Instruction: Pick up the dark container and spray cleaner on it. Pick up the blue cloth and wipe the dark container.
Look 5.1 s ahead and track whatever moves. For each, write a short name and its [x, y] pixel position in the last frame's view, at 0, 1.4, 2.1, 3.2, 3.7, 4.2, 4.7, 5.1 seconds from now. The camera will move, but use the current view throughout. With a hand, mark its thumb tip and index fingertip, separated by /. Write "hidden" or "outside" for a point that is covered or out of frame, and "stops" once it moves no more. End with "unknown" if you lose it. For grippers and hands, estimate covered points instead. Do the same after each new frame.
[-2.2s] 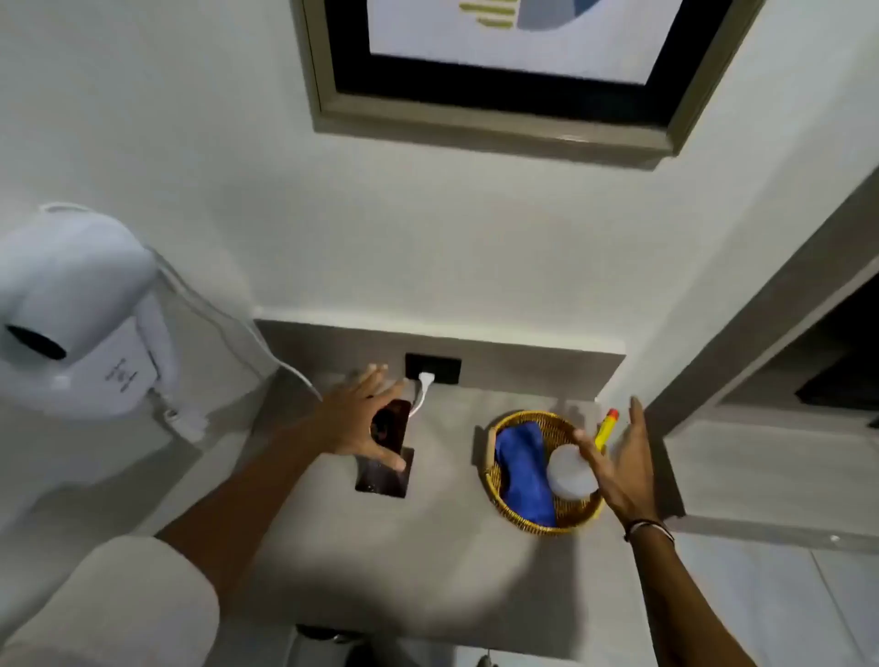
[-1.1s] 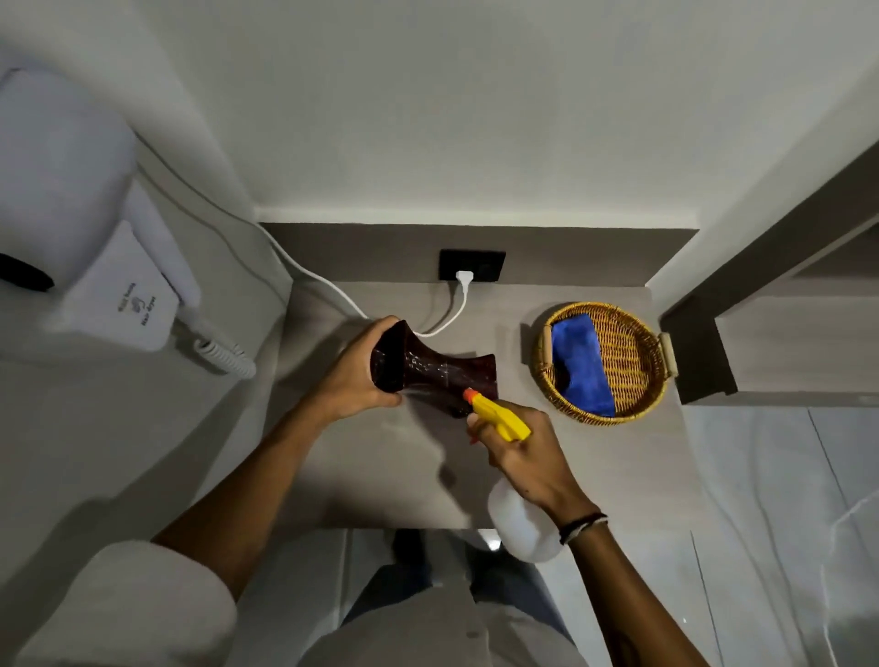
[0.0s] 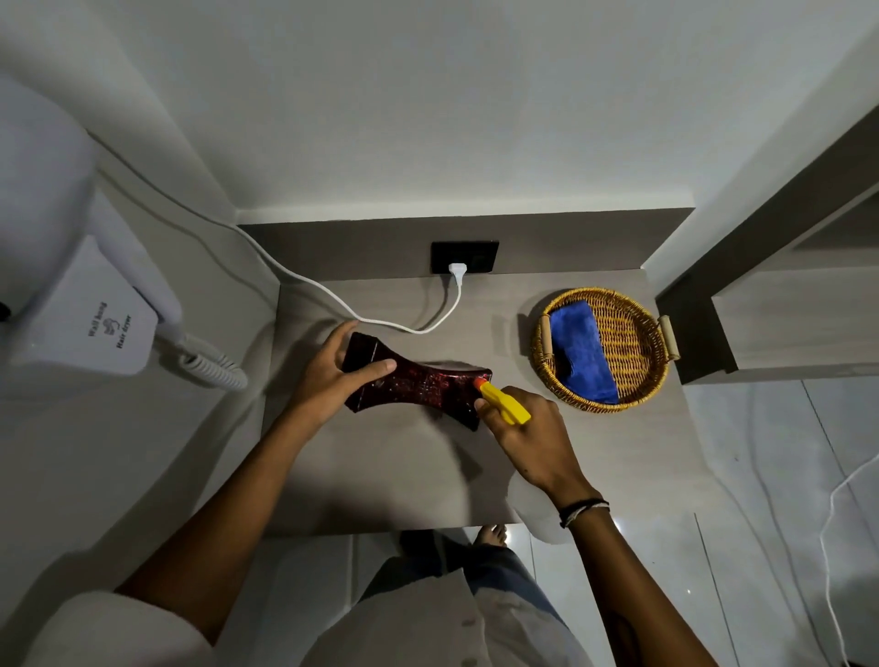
dark red vase-shaped container: [416, 385] [413, 388] [418, 390] [441, 375] [448, 365] [456, 369] [456, 369] [443, 368]
white spray bottle with yellow head: [530, 474] [494, 456] [499, 458] [655, 330] [647, 334] stops
blue cloth: [582, 352] [582, 352] [582, 352] [582, 352] [582, 352] [570, 333] [571, 331] [601, 320]
left hand: [393, 365]/[366, 318] [395, 426]/[369, 346] [388, 378]/[376, 367] [439, 387]/[408, 327] [447, 403]/[434, 324] [459, 406]/[447, 321] [464, 401]/[448, 320] [427, 402]/[405, 326]
right hand: [482, 400]/[497, 427] [454, 428]/[479, 451] [461, 437]/[475, 449] [656, 289]/[674, 276] [658, 327]/[702, 320] [562, 355]/[572, 313] [559, 356]/[566, 313] [608, 363]/[625, 303]

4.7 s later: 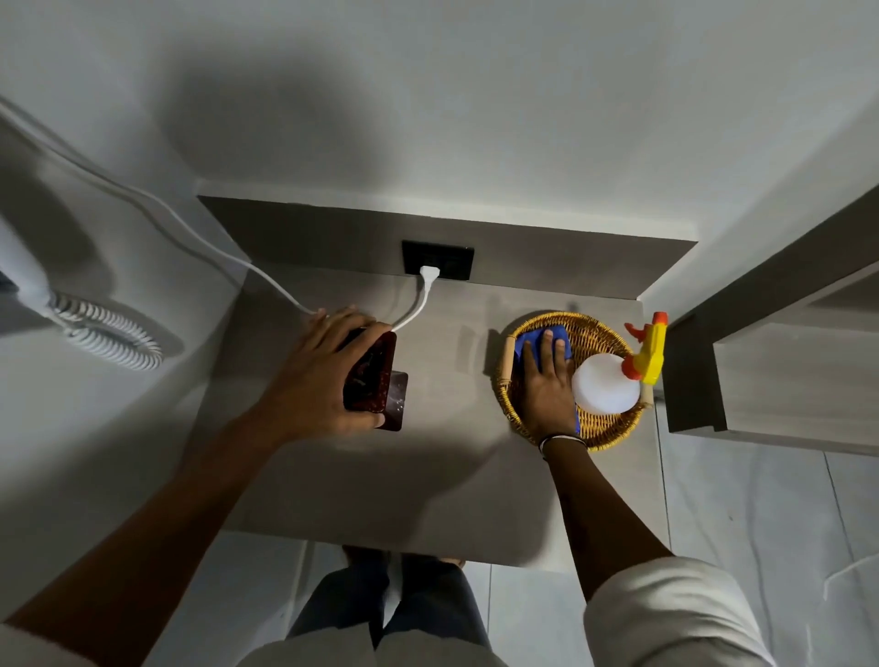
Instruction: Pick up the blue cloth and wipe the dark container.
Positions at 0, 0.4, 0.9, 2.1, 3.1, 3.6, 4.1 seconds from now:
dark red vase-shaped container: [376, 384] [363, 381] [356, 403] [331, 393] [342, 407] [362, 397] [365, 402]
blue cloth: [541, 358] [564, 353] [311, 397] [412, 401] [425, 457] [450, 433] [420, 417]
left hand: [383, 420]/[384, 328] [338, 415]/[335, 328] [307, 437]/[317, 350] [303, 430]/[316, 339] [290, 364]/[291, 331] [314, 434]/[321, 341] [333, 434]/[349, 341]
right hand: [521, 383]/[536, 337] [561, 402]/[588, 339] [322, 443]/[321, 372] [404, 460]/[408, 387] [428, 449]/[427, 406] [460, 433]/[472, 386] [422, 441]/[441, 384]

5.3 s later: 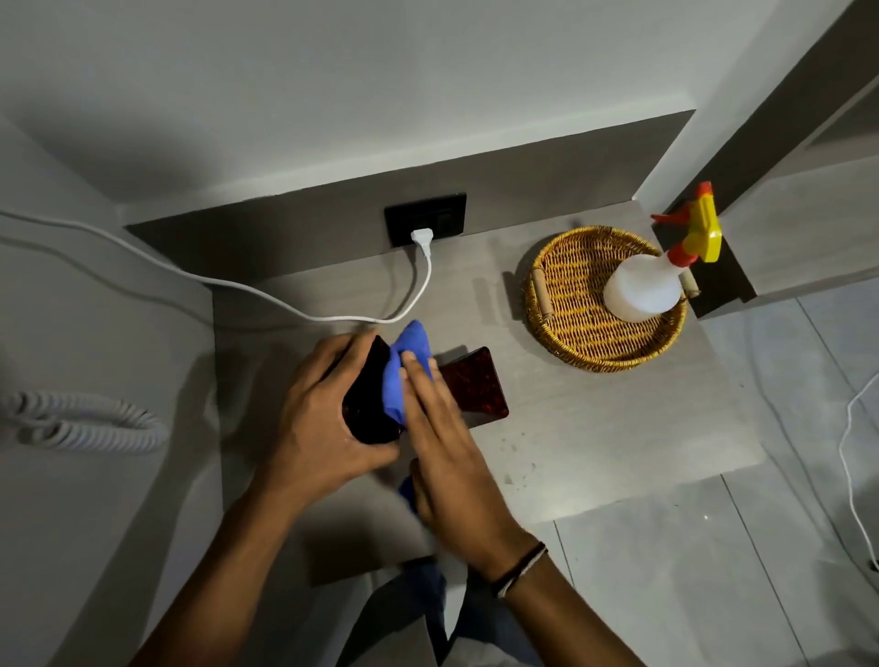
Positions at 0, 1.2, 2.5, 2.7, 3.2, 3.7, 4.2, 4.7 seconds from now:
dark red vase-shaped container: [442, 386] [433, 411] [444, 403] [414, 406] [422, 410] [443, 411] [442, 412] [454, 407]
blue cloth: [404, 378] [506, 410] [405, 395] [518, 380] [507, 417] [377, 411] [391, 409] [395, 392]
left hand: [392, 440]/[370, 340] [409, 460]/[375, 355] [389, 457]/[358, 367] [393, 455]/[367, 365] [400, 493]/[359, 353] [387, 475]/[369, 372] [381, 478]/[360, 376] [396, 457]/[378, 367]
right hand: [426, 452]/[408, 367] [529, 405]/[518, 356] [424, 457]/[408, 379] [529, 439]/[523, 375] [522, 411]/[507, 368] [417, 474]/[383, 400] [405, 483]/[395, 391] [410, 470]/[402, 380]

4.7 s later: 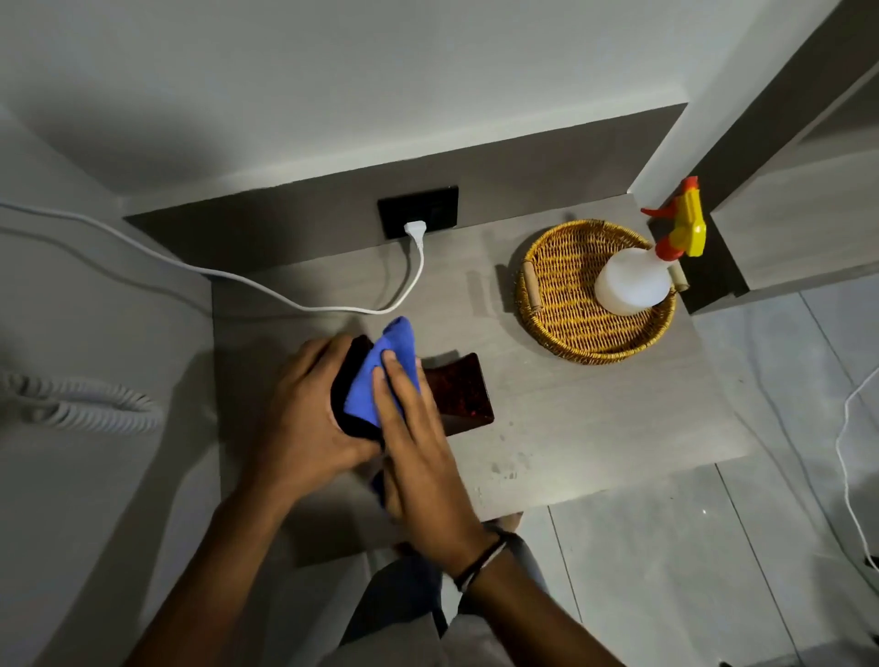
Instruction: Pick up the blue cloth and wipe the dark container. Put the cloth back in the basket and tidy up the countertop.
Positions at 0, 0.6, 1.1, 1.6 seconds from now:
dark red vase-shaped container: [435, 393] [441, 353] [451, 335] [456, 334]
blue cloth: [380, 378] [550, 335] [559, 269] [561, 268]
left hand: [379, 441]/[364, 354] [438, 398]/[411, 295] [454, 394]/[422, 288] [498, 340]/[426, 275]
right hand: [395, 454]/[386, 367] [581, 397]/[568, 324] [561, 307]/[567, 251] [540, 304]/[552, 259]

